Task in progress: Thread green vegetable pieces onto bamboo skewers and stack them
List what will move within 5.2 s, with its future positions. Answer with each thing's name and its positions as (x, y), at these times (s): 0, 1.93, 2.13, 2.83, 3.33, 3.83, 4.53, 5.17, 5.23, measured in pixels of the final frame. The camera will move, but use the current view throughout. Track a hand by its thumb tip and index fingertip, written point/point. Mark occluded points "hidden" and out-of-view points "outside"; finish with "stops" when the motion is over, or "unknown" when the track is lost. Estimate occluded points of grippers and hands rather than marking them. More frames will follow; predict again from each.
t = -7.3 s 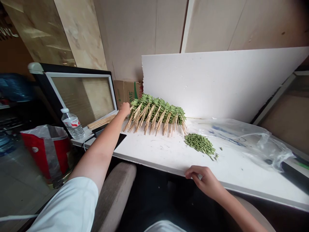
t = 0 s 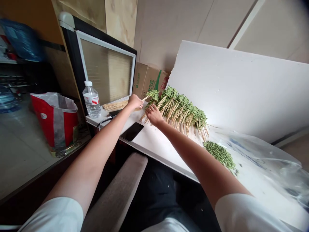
bamboo skewer of green bean pieces: (150, 95) (151, 100) (152, 99) (154, 99) (155, 98) (156, 98) stops
bunch of green bean skewers: (152, 104) (154, 96) (155, 96) (161, 86) (168, 87) (169, 88) (172, 89) stops
left hand: (143, 104)/(142, 104) (154, 102)/(153, 105) unknown
right hand: (148, 114)/(145, 111) (150, 101)/(152, 101) (151, 101)/(153, 100) (158, 90)/(160, 94) (166, 90)/(166, 96) (166, 92)/(167, 97) (170, 94)/(170, 98) stops

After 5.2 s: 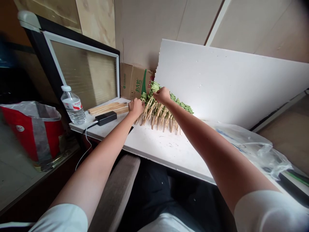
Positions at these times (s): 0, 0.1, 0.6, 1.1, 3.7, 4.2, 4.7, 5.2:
bunch of green bean skewers: (155, 89) (155, 89) (145, 90) (144, 95) (144, 95) (144, 96) (149, 99) (149, 99)
left hand: (143, 102)/(140, 105) (143, 100)/(141, 104) (148, 100)/(147, 100) (143, 104)/(143, 102) unknown
right hand: (154, 94)/(155, 97) (154, 94)/(154, 98) (145, 94)/(146, 101) (142, 98)/(144, 102) (144, 99)/(146, 96) (142, 94)/(145, 96) (162, 90)/(164, 99) (189, 117)/(197, 128)

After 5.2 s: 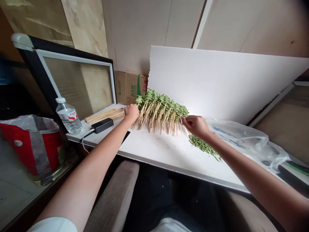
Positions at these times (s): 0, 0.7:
right hand: (181, 117)/(190, 128) (209, 134)/(209, 144)

